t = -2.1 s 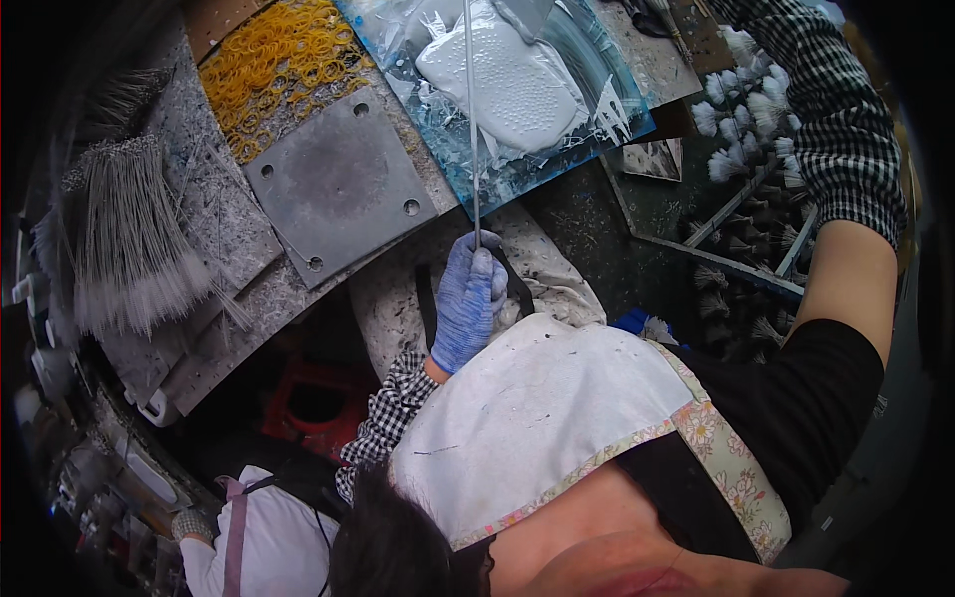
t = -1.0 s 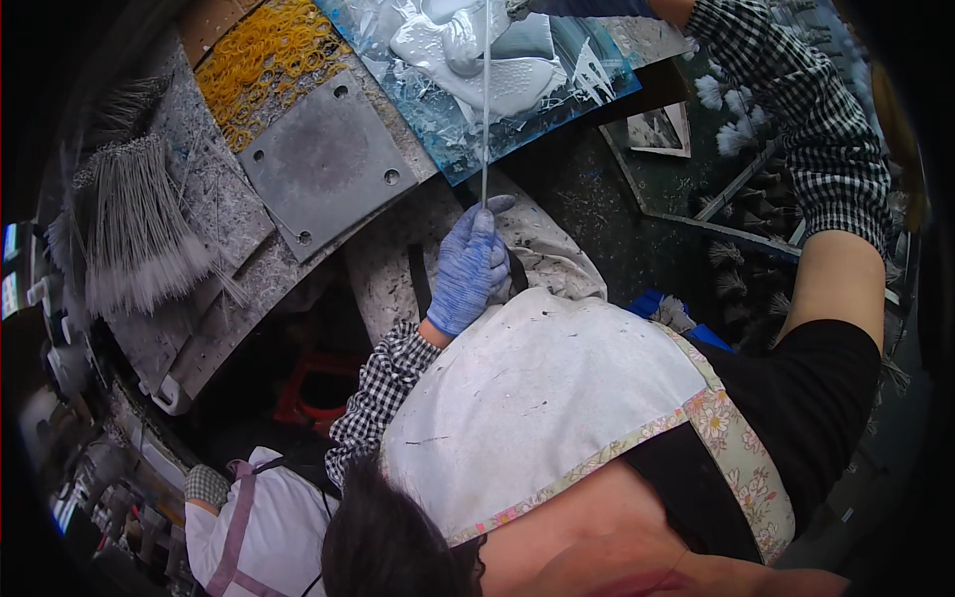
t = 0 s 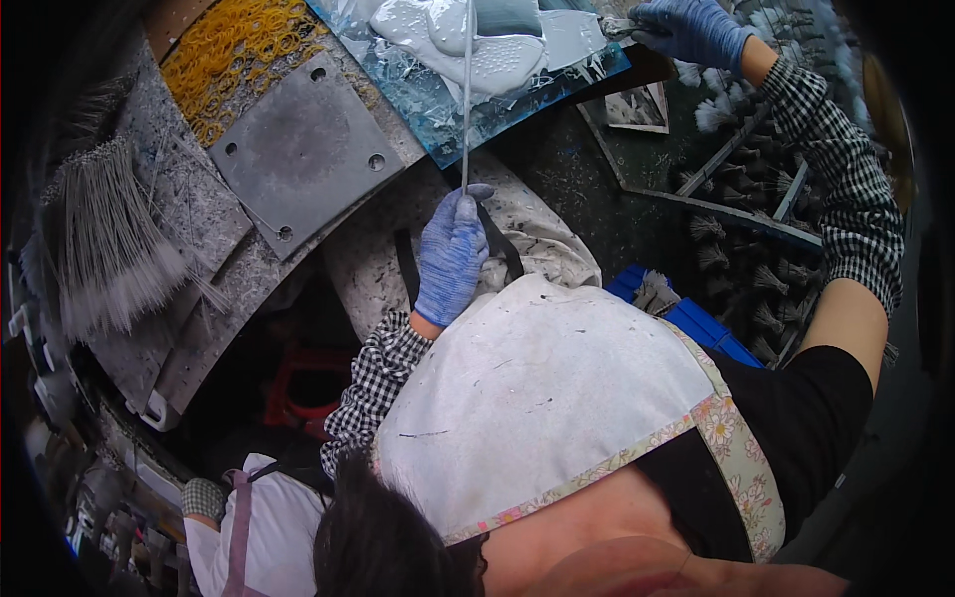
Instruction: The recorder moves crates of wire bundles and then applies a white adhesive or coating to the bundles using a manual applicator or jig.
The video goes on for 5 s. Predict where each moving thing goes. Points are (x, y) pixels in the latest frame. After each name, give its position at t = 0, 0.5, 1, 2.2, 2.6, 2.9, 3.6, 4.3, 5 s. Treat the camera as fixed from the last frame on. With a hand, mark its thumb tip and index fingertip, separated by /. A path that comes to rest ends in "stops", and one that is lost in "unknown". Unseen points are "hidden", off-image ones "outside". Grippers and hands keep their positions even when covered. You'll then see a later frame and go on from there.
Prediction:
long thin metal spreading rod: (467, 75) (464, 78) (453, 82) (477, 77) (498, 94) (498, 93) (507, 91) (518, 93) (508, 89)
metal putty knife: (591, 33) (581, 53) (545, 54) outside outside outside outside outside (449, 1)
left hand: (472, 201)/(491, 194) (469, 205)/(488, 197) (458, 208)/(483, 199) (466, 220)/(486, 219) (477, 230)/(490, 229) (477, 230)/(491, 227) (487, 231)/(502, 228) (491, 232)/(505, 230) (474, 236)/(486, 228)
right hand: (648, 41)/(664, 35) (640, 57)/(662, 52) (592, 63)/(602, 48) outside outside outside outside outside outside

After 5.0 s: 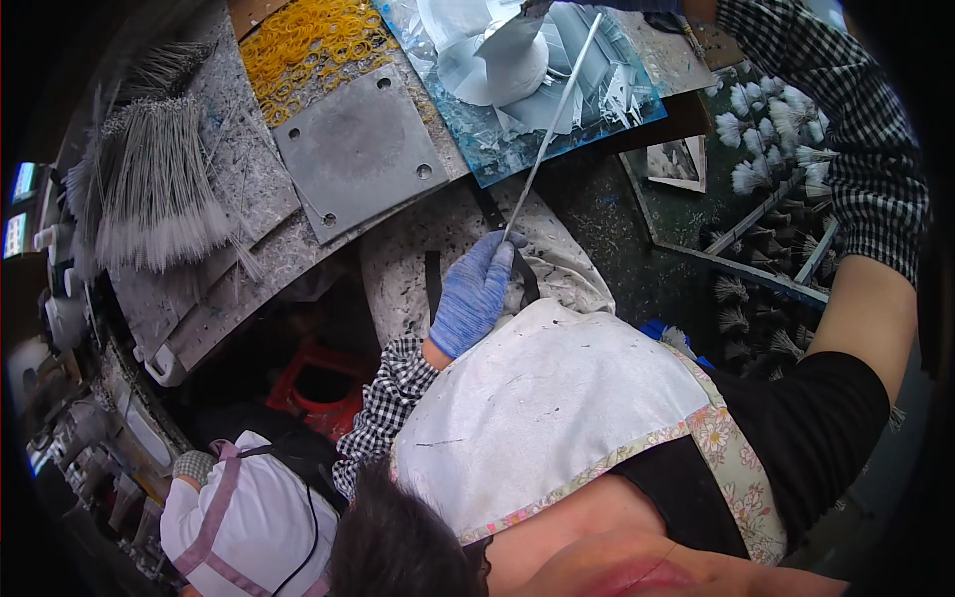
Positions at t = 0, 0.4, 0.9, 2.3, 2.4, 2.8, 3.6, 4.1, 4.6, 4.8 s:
long thin metal spreading rod: (557, 119) (556, 125) (555, 133) (532, 103) (526, 100) (514, 72) (488, 77) (483, 73) (516, 65) (516, 64)
metal putty knife: (515, 33) (549, 9) (603, 24) (640, 91) (646, 98) (619, 48) (594, 14) outside (600, 35) (610, 19)
left hand: (508, 249)/(520, 245) (491, 254)/(497, 246) (459, 264)/(467, 258) (501, 226)/(515, 221) (495, 228)/(509, 222) (472, 197)/(478, 183) (482, 225)/(490, 211) (484, 214)/(494, 201) (482, 199)/(488, 181) unknown
right hand: outside outside (660, 13)/outside (678, 122)/(686, 112) (681, 130)/(690, 121) (638, 64)/(646, 56) (644, 28)/(643, 18) outside (623, 21)/outside (656, 38)/(658, 15)

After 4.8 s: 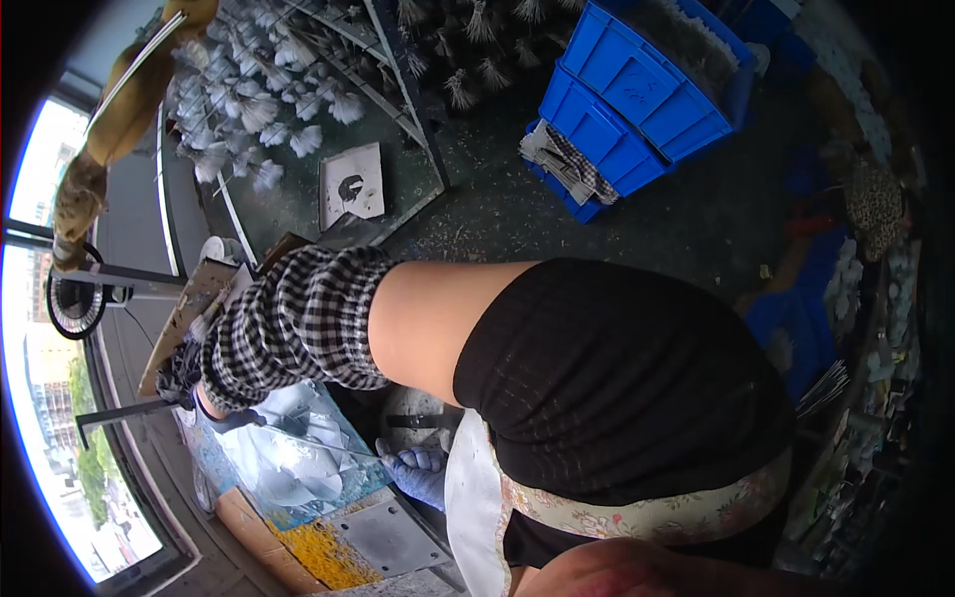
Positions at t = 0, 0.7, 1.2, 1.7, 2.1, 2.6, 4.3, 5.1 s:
long thin metal spreading rod: (316, 473) (312, 481) (329, 483) (332, 480) (332, 475) (319, 466) (326, 432) (310, 407)
metal putty knife: (251, 419) (235, 417) (251, 431) (245, 442) (250, 468) hidden hidden hidden
right hand: (241, 382)/(224, 380) (234, 408)/(209, 412) (231, 381)/(224, 380) (216, 401)/(213, 406) (218, 431)/(212, 445) (388, 420)/(407, 425) (394, 389)/(400, 387) (377, 363)/(385, 364)

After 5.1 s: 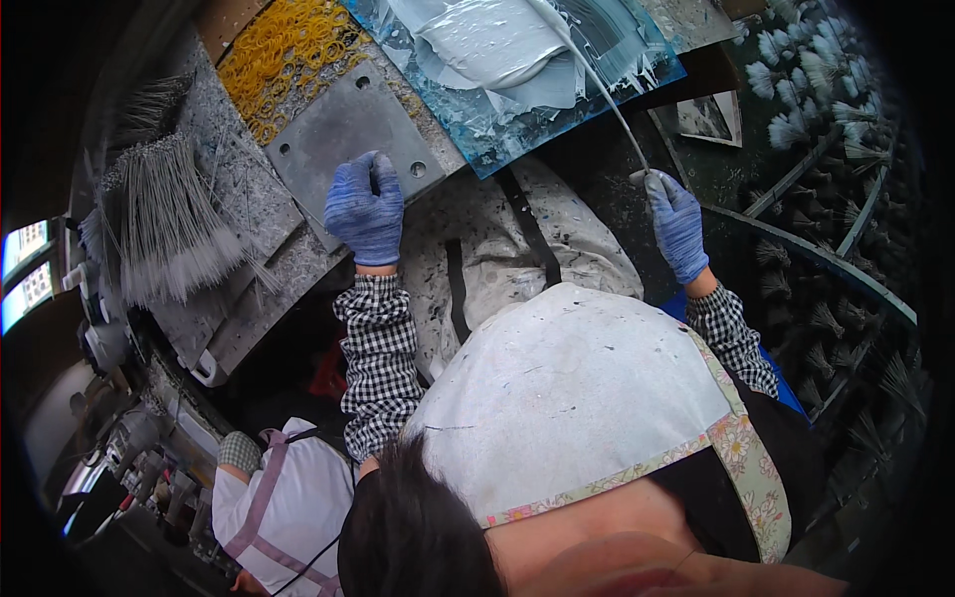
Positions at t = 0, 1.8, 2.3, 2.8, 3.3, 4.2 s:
long thin metal spreading rod: (592, 75) (533, 93) (545, 90) (620, 73) (613, 54) (613, 54)
right hand: (646, 181)/(633, 183) (617, 205)/(607, 203) (627, 200)/(616, 195) (668, 175)/(656, 170) (708, 149)/(718, 136) unknown

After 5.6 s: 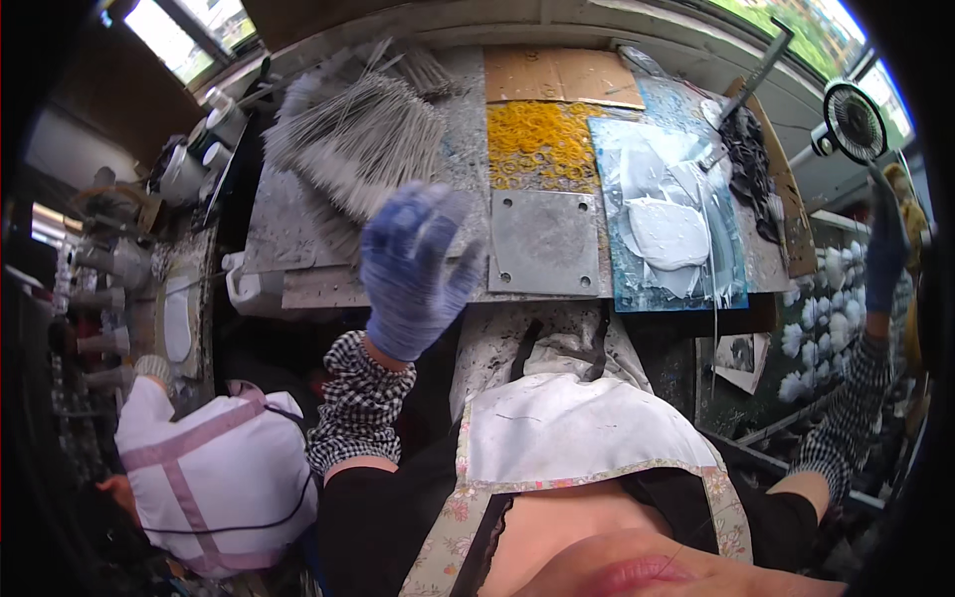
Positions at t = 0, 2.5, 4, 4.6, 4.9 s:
bundle of wire-handled brushes: (373, 142) (356, 186) (421, 269) (430, 290) (426, 285)
left hand: (472, 246)/(460, 209) (394, 221)/(374, 174) (429, 261)/(426, 244) (445, 284)/(445, 268) (431, 272)/(429, 254)
right hand: (845, 183)/(841, 158) (458, 230)/(453, 226) (374, 204)/(372, 203) (396, 196)/(396, 196) (393, 224)/(382, 220)

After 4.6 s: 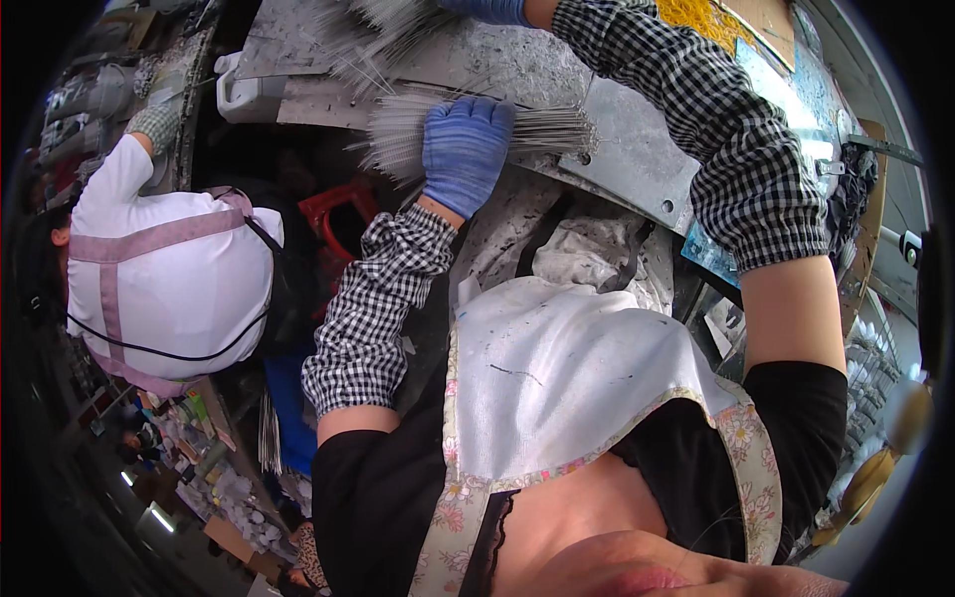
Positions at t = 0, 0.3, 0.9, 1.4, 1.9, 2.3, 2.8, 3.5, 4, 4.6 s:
bundle of wire-handled brushes: (477, 131) (473, 122) (478, 118) (496, 210) (400, 148) (549, 175) (632, 130) (708, 80) (628, 164) (618, 177)
left hand: (498, 128)/(504, 109) (484, 107)/(488, 84) (498, 107)/(499, 95) (518, 203)/(524, 187) (442, 153)/(423, 121) (573, 197)/(561, 144) (666, 184)/(676, 140) (719, 121)/(712, 61) (619, 185)/(644, 135) (597, 179)/(604, 129)
right hand: (462, 3)/(462, 3) (450, 35)/(434, 27) (388, 50)/(385, 50) (393, 42)/(396, 41) (494, 39)/(478, 38) (499, 128)/(531, 52) (766, 142)/outside (691, 125)/outside (602, 173)/(641, 116) (604, 206)/(630, 141)

